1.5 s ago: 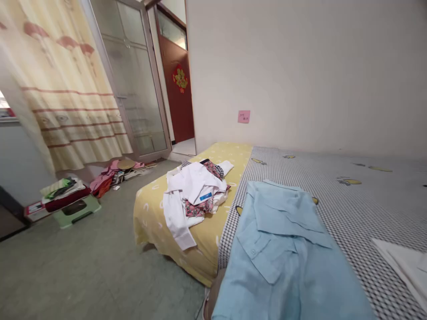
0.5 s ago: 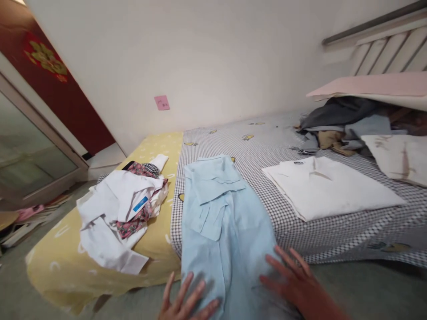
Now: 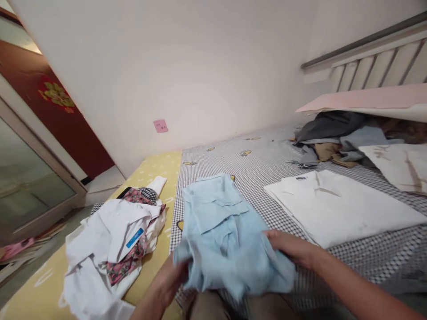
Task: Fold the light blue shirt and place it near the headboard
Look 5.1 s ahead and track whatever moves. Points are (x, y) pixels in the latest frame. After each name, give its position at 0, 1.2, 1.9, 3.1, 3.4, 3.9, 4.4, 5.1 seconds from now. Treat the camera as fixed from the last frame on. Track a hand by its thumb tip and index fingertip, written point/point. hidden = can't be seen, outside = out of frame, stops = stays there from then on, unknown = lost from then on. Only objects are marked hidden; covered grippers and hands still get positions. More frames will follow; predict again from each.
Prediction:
light blue shirt: (227, 238) (223, 235) (223, 233) (223, 235) (225, 235) (220, 235) (223, 234) (220, 244)
right hand: (259, 251)/(257, 258) (248, 208)/(247, 205) (235, 216)/(231, 207) unknown

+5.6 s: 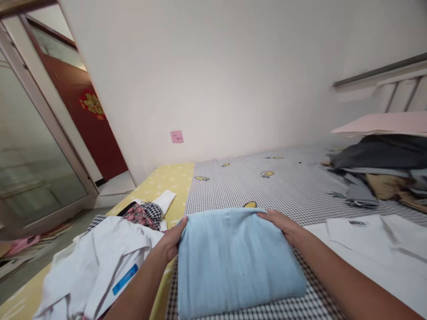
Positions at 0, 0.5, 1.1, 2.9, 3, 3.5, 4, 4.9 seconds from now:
light blue shirt: (235, 260) (237, 264) (235, 264) (210, 207) (211, 211) (251, 303) (261, 312) outside
right hand: (254, 215)/(255, 218) (262, 206)/(262, 200) (242, 238)/(239, 226) (241, 195)/(240, 190) (247, 202)/(245, 196) outside/(301, 306) outside/(381, 308) (309, 261)/(293, 240)

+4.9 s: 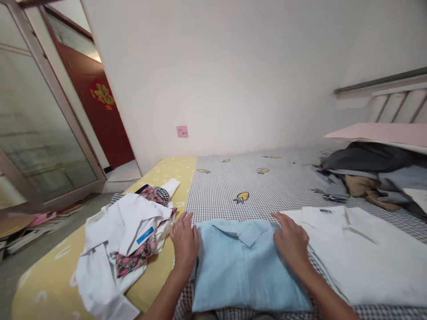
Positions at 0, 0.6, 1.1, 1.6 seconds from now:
left hand: (191, 225)/(192, 215) (199, 248)/(204, 256) (206, 247)/(199, 256) (206, 236)/(205, 223)
right hand: (280, 229)/(271, 216) (257, 251)/(253, 237) (255, 250)/(251, 237) (259, 229)/(258, 225)

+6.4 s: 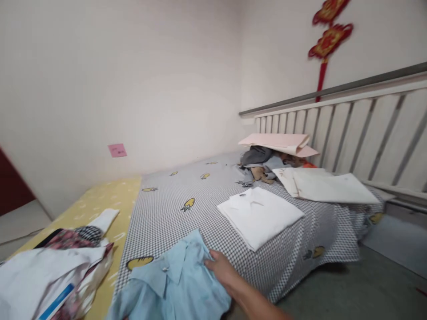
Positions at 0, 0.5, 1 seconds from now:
light blue shirt: (175, 289) (241, 211) (258, 212)
right hand: (202, 260)/(200, 257) (268, 189)/(268, 188) (286, 185)/(287, 178)

